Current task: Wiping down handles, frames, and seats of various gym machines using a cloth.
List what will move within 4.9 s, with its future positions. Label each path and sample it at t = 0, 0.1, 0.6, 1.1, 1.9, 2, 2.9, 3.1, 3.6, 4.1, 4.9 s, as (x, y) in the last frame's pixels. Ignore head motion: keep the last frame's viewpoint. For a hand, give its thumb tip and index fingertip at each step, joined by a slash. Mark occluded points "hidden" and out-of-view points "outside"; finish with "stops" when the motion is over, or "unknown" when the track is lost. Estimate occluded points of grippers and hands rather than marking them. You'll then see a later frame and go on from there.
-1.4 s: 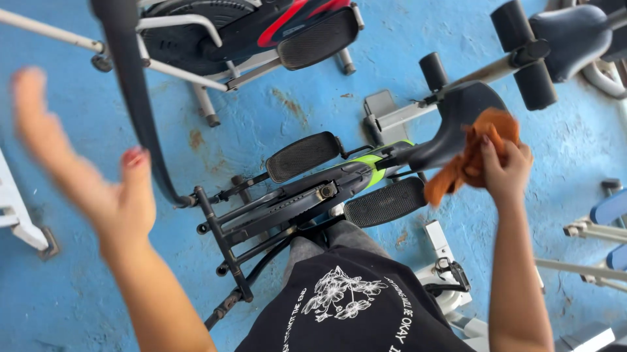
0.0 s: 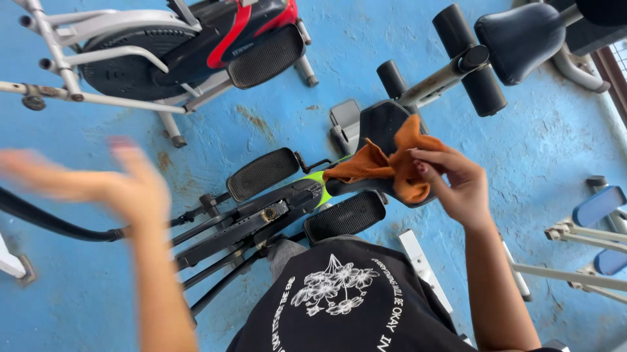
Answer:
orange-brown cleaning cloth: (397, 164) (405, 167) (483, 169) outside (403, 167) (397, 162) (443, 178) (417, 190) (398, 159) (397, 149) (385, 161)
left hand: (109, 134)/(18, 166) (289, 164)/(268, 125) (427, 200)/(429, 193) (561, 136)/(551, 121) (359, 181)/(349, 166) (352, 178)/(337, 165) (399, 185)/(375, 143) (389, 174)/(363, 136) (380, 168)/(379, 140) (381, 161)/(375, 131) (365, 180)/(352, 155)
right hand: (422, 167)/(414, 153) (437, 169)/(430, 154) (505, 193)/(587, 131) unknown

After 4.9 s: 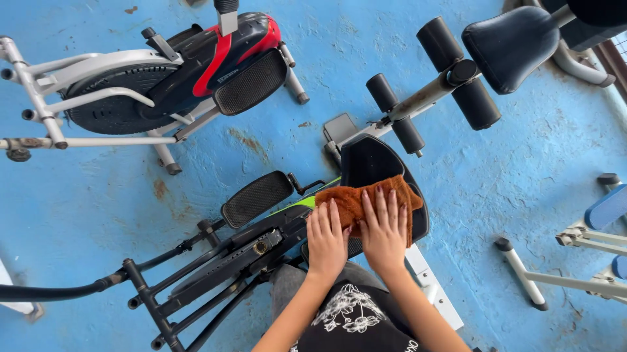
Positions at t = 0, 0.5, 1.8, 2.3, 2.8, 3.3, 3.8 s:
orange-brown cleaning cloth: (367, 204) (358, 193) (415, 168) (403, 154) (427, 215) (558, 224) outside
left hand: (349, 224)/(333, 199) (336, 222)/(321, 206) (423, 169)/(414, 168) (408, 178)/(415, 156) (447, 236)/(447, 217) (559, 227)/(549, 215) outside
right hand: (358, 216)/(362, 191) (340, 205)/(339, 181) (411, 162)/(402, 174) (402, 176)/(404, 162) (435, 230)/(427, 227) (570, 224)/(549, 220) outside/(614, 162)

